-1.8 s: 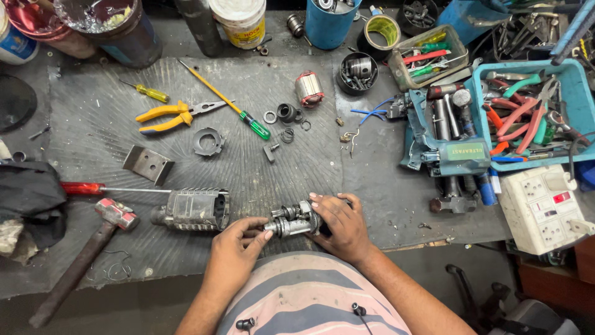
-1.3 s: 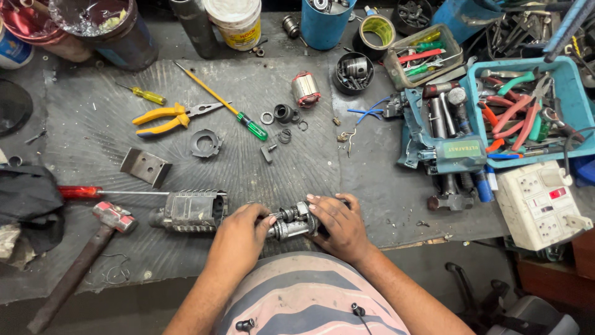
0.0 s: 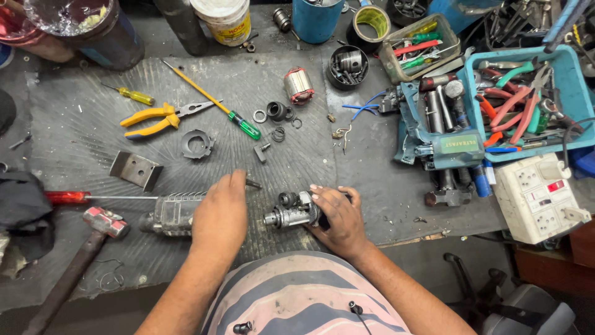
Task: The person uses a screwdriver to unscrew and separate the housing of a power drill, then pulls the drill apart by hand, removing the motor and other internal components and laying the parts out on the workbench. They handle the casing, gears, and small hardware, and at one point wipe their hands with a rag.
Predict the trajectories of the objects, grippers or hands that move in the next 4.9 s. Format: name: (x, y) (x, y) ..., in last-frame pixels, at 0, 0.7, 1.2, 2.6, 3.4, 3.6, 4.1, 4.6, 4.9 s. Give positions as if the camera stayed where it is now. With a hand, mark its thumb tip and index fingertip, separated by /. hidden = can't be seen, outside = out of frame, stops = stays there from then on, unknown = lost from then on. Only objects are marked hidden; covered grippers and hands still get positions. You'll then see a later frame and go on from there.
gray ribbed gear housing: (173, 215) (173, 215) (173, 215) (173, 215) (173, 215) (173, 215) (188, 215) (173, 237) (237, 231)
silver cylinder assembly with flange: (296, 214) (297, 217) (299, 210) (301, 223) (280, 216) (271, 213) (267, 212) (304, 204) (304, 204)
motor armature with fan: (329, 213) (328, 215) (328, 212) (323, 226) (325, 164) (322, 160) stops
thin splined steel shaft: (251, 183) (236, 183) stops
round black wobble bearing with pin: (287, 199) (282, 182) (284, 167) stops
small gray steel piston: (271, 219) (271, 219) (266, 215) (264, 184) stops
long red-handled screwdriver: (86, 197) (86, 197) (86, 197) (86, 197) (86, 197) (86, 197) (86, 197) (88, 204) (118, 189)
left hand: (244, 194)/(242, 180) (285, 186)/(278, 167) (273, 221)/(272, 206) (296, 244)/(305, 192) (274, 235)/(288, 181) (264, 242)/(259, 174) (184, 237)/(188, 183) (184, 255)/(153, 216) (218, 256)/(226, 209)
right hand: (305, 222)/(315, 198) (304, 226)/(313, 198) (304, 221)/(318, 191) (308, 244)/(312, 195) (337, 188)/(338, 152) (338, 196)/(337, 169) (280, 236)/(279, 187) (296, 222)/(303, 183) (243, 272)/(244, 198)

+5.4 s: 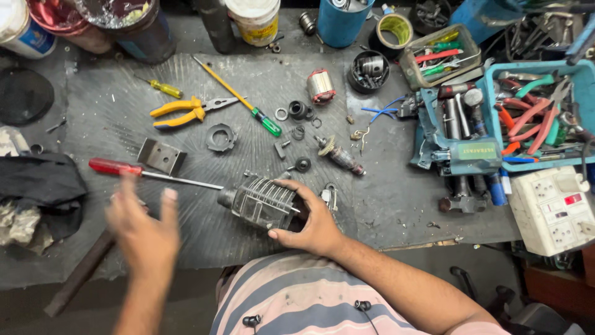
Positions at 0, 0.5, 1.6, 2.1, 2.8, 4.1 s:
gray ribbed gear housing: (264, 203) (220, 219) (173, 217) (176, 224) (183, 220) (195, 248)
dark steel spindle with spring: hidden hidden (209, 203) (199, 194) stops
left hand: (175, 198)/(141, 177) (241, 231)/(199, 198) (128, 223)/(160, 204) (138, 223)/(179, 207) (156, 214)/(201, 208) (185, 222)/(219, 237)
right hand: (272, 239)/(275, 185) (278, 220)/(284, 175) (277, 239)/(264, 215) (341, 236)/(336, 193) (308, 233)/(320, 211) (284, 230)/(286, 230)

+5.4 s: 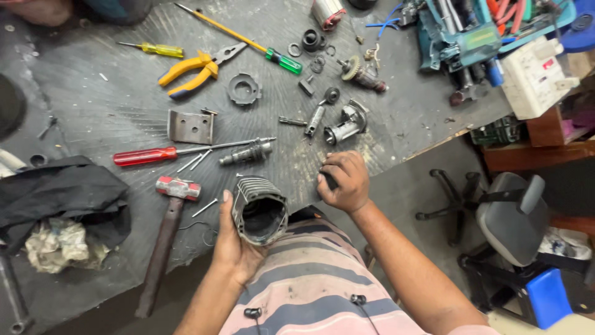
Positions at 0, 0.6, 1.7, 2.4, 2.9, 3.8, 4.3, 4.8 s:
gray ribbed gear housing: (259, 209) (301, 227) (351, 181) outside (405, 101) (421, 104) (432, 99) (420, 134)
left hand: (225, 195)/(263, 194) (263, 198)/(290, 217) (329, 178)/(326, 164) (337, 140)/(330, 123) (305, 154)/(301, 141) (321, 156)/(318, 144) (308, 171)/(305, 159) (340, 182)/(333, 163)
right hand: (321, 174)/(325, 170) (309, 225)/(316, 179) (371, 216)/(367, 153) (514, 124)/(591, 85) (394, 111)/(420, 87) (417, 122)/(458, 96) (458, 91)/(436, 85) (437, 116)/(395, 129)

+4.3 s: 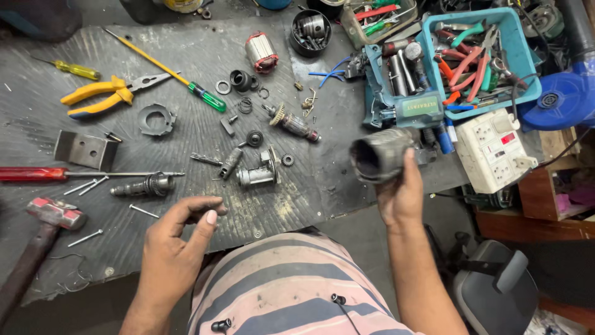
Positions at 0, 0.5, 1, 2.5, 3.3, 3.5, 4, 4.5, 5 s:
gray ribbed gear housing: (381, 154) (357, 191) (307, 221) outside outside outside outside stops
left hand: (214, 214)/(216, 200) (249, 231)/(247, 210) (289, 258)/(279, 205) (5, 192)/outside (21, 197)/outside (20, 195)/outside (30, 224)/outside (153, 227)/(151, 216) (135, 228)/(134, 223)
right hand: (408, 151)/(390, 141) (380, 174)/(334, 181) (328, 192)/(292, 204) (350, 178)/(354, 170) (364, 179)/(368, 174) (358, 174)/(364, 167) (231, 175)/(231, 160) (163, 223)/(167, 211) (159, 163)/(163, 156)

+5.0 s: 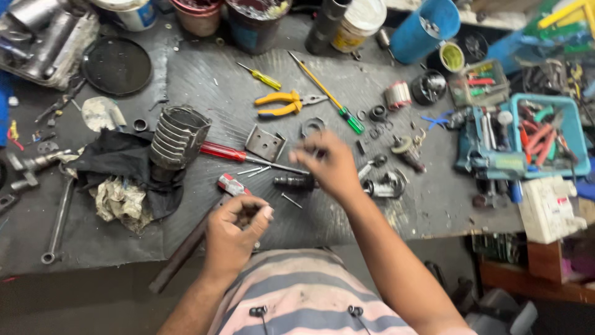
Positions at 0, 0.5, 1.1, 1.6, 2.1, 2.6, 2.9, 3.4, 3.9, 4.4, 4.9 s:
stained whitish rag: (121, 202) (121, 202) (121, 202) (121, 202) (121, 202) (121, 202) (121, 202) (209, 212) (286, 220) (352, 227) (409, 222)
black cloth: (121, 164) (121, 164) (121, 164) (121, 164) (121, 164) (121, 164) (121, 164) (115, 164) (211, 176) (309, 188) (386, 154)
small metal pin: (280, 136) (282, 140) (282, 144) (290, 163) (289, 171) (299, 204) (328, 168) (330, 152) stops
left hand: (269, 212)/(267, 208) (247, 192)/(245, 187) (250, 157)/(248, 150) (280, 169)/(279, 158) (277, 185)/(276, 173) (293, 215)/(293, 197) (241, 185)/(233, 163) (141, 192)/(134, 162) unknown
right hand: (293, 163)/(297, 158) (288, 152)/(289, 142) (287, 154)/(289, 147) (296, 183)/(299, 173) (293, 191)/(295, 179) (303, 214)/(305, 204) (328, 176)/(331, 170) (338, 181)/(345, 164) (325, 258)/(326, 218) (356, 157)/(337, 169) (422, 170)/(383, 155)

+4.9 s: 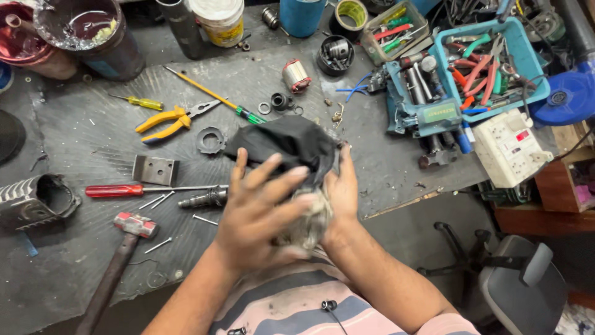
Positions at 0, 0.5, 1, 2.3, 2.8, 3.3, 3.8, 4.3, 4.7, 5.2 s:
yellow-handled long-nose pliers: (182, 116) (182, 116) (182, 116) (182, 116) (176, 118) (173, 139) (213, 104) (488, 67) (492, 45) hidden
green-handled screwdriver with yellow shaft: (229, 103) (229, 103) (229, 103) (229, 103) (229, 103) (231, 107) (260, 131) (387, 165) (556, 54) hidden
stained whitish rag: (307, 218) (346, 189) (411, 163) (389, 172) (397, 166) (406, 161) stops
black cloth: (284, 147) (351, 128) (391, 176) (401, 139) stops
left hand: (280, 217)/(273, 193) (340, 160)/(313, 132) (428, 267)/(419, 166) (243, 125)/(231, 123) (174, 142)/(161, 110) (173, 160)/(158, 122) (208, 130)/(204, 93) (514, 38)/(491, 16) (340, 78)/(339, 51) (165, 209)/(162, 196)
right hand: (343, 149)/(296, 144) (359, 234)/(361, 184) (398, 158)/(392, 147) (402, 161)/(409, 151) (368, 166)/(370, 152) (252, 134)/(263, 121) (281, 146)/(279, 137) (411, 184)/(417, 172) (524, 58)/(559, 56) outside

